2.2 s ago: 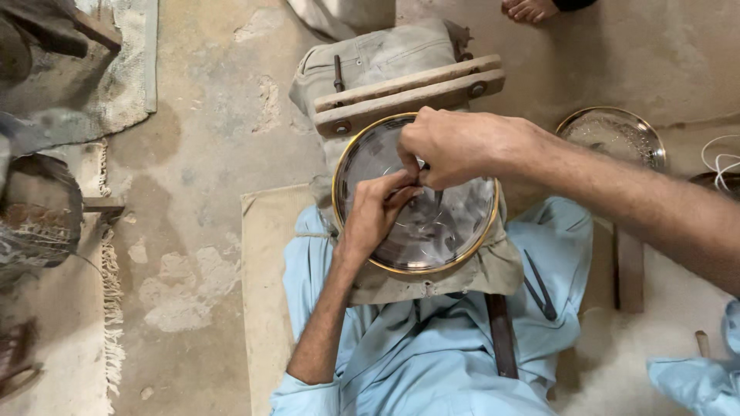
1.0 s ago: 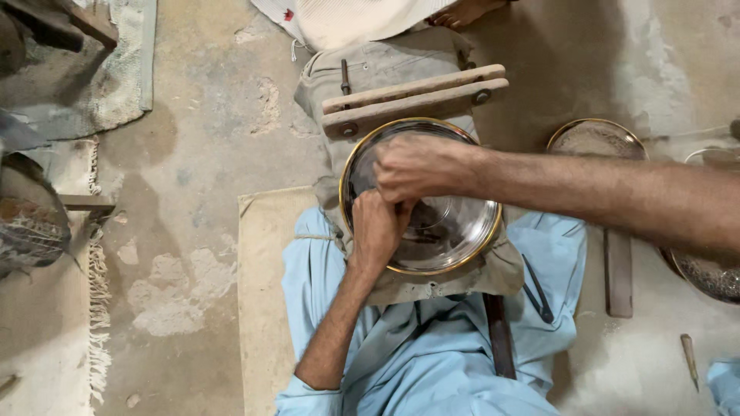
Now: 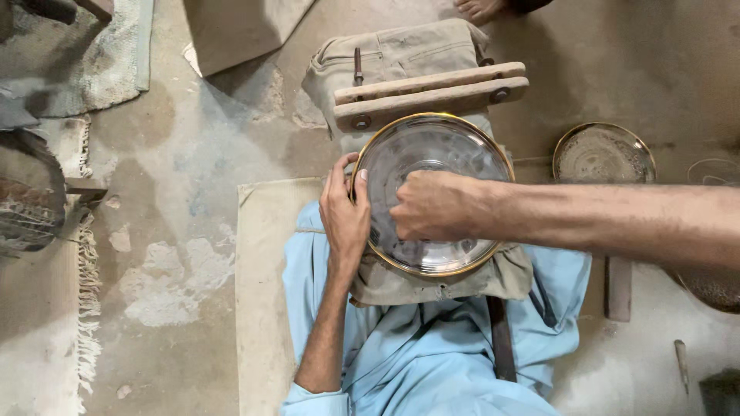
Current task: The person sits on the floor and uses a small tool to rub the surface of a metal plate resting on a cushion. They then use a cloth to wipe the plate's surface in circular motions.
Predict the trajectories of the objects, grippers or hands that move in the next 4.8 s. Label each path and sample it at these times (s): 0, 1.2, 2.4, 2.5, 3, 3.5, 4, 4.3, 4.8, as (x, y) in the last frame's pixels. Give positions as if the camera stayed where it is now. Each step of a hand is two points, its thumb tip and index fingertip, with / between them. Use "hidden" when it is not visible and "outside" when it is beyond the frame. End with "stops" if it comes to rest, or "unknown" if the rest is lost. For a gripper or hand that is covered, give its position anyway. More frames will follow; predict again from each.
dark metal divider tool: hidden (425, 191) hidden hidden (434, 178) (449, 174) (437, 185) stops
left hand: (361, 171)/(353, 154) (362, 171)/(355, 156) (369, 172)/(361, 158) (369, 173)/(361, 158) (419, 198)/(419, 182) (421, 192)/(420, 172) (425, 193)/(420, 182) stops
right hand: (426, 226)/(431, 220) (428, 172)/(431, 172) (405, 178)/(409, 179) (412, 195)/(422, 195) (427, 174)/(422, 166) (448, 129)/(448, 167) (426, 133)/(448, 164) stops

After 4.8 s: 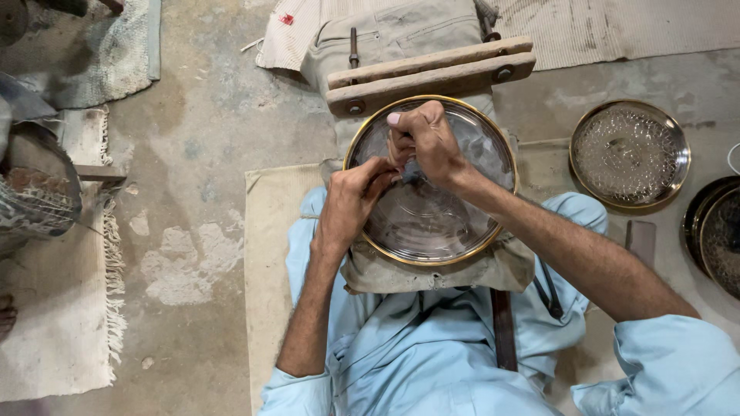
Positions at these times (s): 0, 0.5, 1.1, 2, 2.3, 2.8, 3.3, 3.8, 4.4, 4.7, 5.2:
dark metal divider tool: (409, 169) (410, 170) (410, 170) (418, 166) (417, 183) (411, 183) (403, 174) (394, 165) (414, 168) (415, 166) (425, 183)
left hand: (397, 177)/(395, 164) (397, 177)/(394, 166) (398, 178)/(394, 166) (399, 183)/(396, 168) (410, 203)/(414, 190) (346, 168)/(337, 161) (337, 162)/(336, 144) stops
right hand: (395, 115)/(419, 148) (396, 116)/(421, 147) (396, 119)/(420, 149) (422, 141)/(406, 147) (425, 195)/(428, 192) (433, 179)/(451, 171) (421, 211)/(430, 204) (397, 158)/(398, 152) (421, 144)/(404, 147) (427, 130)/(433, 131) (448, 180)/(453, 161)

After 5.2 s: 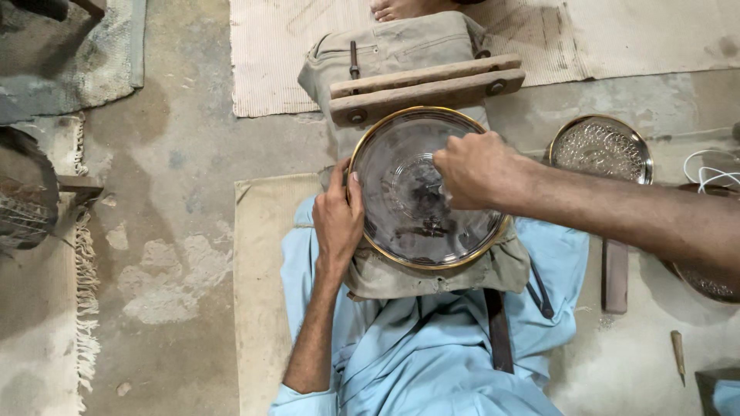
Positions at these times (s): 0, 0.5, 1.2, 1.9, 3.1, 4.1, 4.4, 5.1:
dark metal divider tool: (437, 191) (445, 207) (440, 181) hidden (445, 155) (448, 174) stops
left hand: (353, 176)/(350, 158) (352, 176)/(348, 157) (357, 179)/(352, 157) (414, 194)/(409, 181) (431, 174)/(405, 159) (432, 182)/(433, 135) stops
right hand: (460, 187)/(463, 170) (451, 212)/(460, 199) (447, 158)/(435, 153) (430, 186)/(433, 170) (446, 130)/(441, 162) (444, 120)/(454, 155) stops

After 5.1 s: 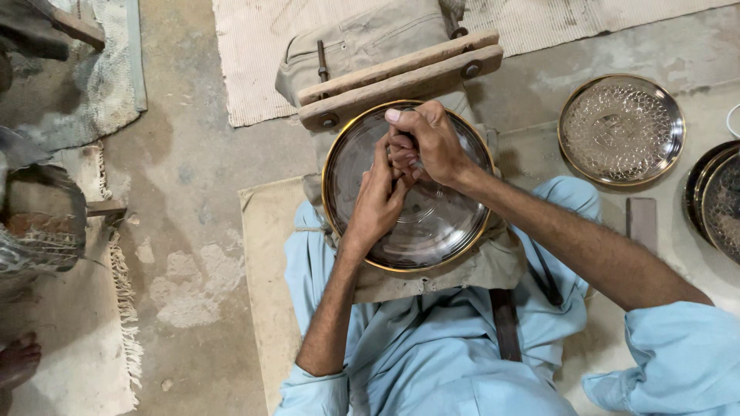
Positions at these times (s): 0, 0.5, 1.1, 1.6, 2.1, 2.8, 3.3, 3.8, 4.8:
dark metal divider tool: (414, 166) (415, 166) (413, 164) (415, 159) (372, 178) (375, 178) (377, 177) (387, 180) (415, 193)
left hand: (410, 173)/(397, 129) (410, 172)/(399, 127) (403, 175)/(381, 134) (407, 177)/(397, 146) (389, 182)/(371, 148) (324, 182)/(326, 167) stops
right hand: (396, 113)/(414, 149) (396, 113)/(412, 150) (382, 128)/(409, 152) (401, 159)/(400, 134) (430, 186)/(414, 182) (383, 213)/(389, 207) (393, 154)/(394, 152) (407, 154)/(394, 157) (407, 175)/(421, 177)

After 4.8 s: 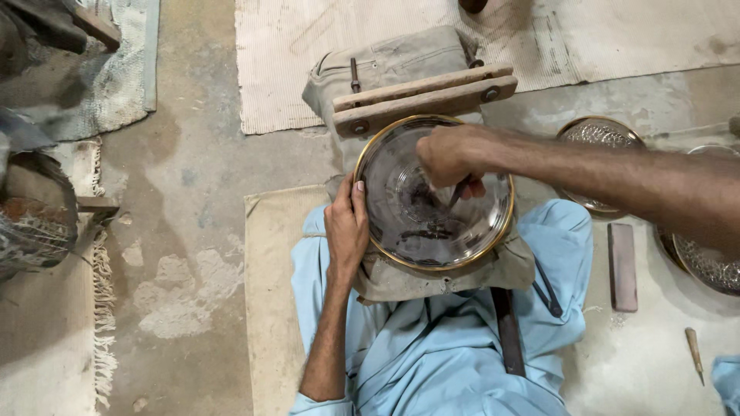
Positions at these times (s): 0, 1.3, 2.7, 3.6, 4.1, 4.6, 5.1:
gold-rimmed smooth metal plate: (432, 193) (434, 192) (425, 184) (392, 166) (426, 148) (431, 166) (396, 158)
dark metal divider tool: (456, 193) hidden (648, 304) stops
khaki wiping cloth: (499, 266) (499, 266) (499, 266) (515, 181) (538, 206) (533, 197) (516, 209)
left hand: (357, 184)/(354, 171) (359, 183)/(356, 168) (356, 167)/(351, 167) (323, 171)/(335, 156) (382, 203)/(349, 153) (408, 236)/(370, 189) (339, 207)/(347, 166)
right hand: (439, 182)/(450, 185) (440, 180)/(447, 167) (516, 216)/(507, 205) (528, 145)/(526, 143) (505, 188)/(499, 171) (441, 233)/(431, 168) (443, 264)/(420, 210)

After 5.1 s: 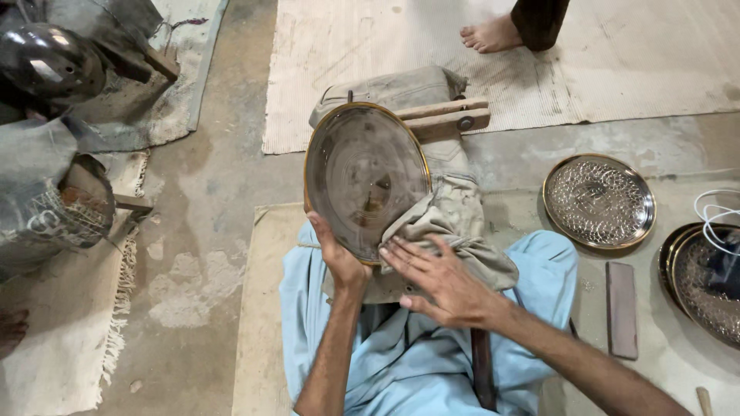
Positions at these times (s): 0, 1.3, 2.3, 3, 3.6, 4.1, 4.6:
gold-rimmed smooth metal plate: (367, 183) (359, 200) (372, 200) (379, 194) (359, 222) (371, 210) (375, 213)
khaki wiping cloth: (445, 225) (444, 221) (451, 209) (441, 242) (442, 212) (440, 230) (453, 240)
left hand: (309, 219)/(327, 188) (293, 224)/(322, 198) (339, 239)/(347, 222) (345, 248)/(332, 231) (294, 210)/(322, 210) (358, 254)/(352, 226) (359, 264)/(340, 240)
right hand: (399, 282)/(387, 231) (381, 282)/(373, 226) (380, 257)/(382, 207) (396, 302)/(384, 256) (394, 269)/(401, 215) (381, 279)/(371, 225) (396, 298)/(401, 244)

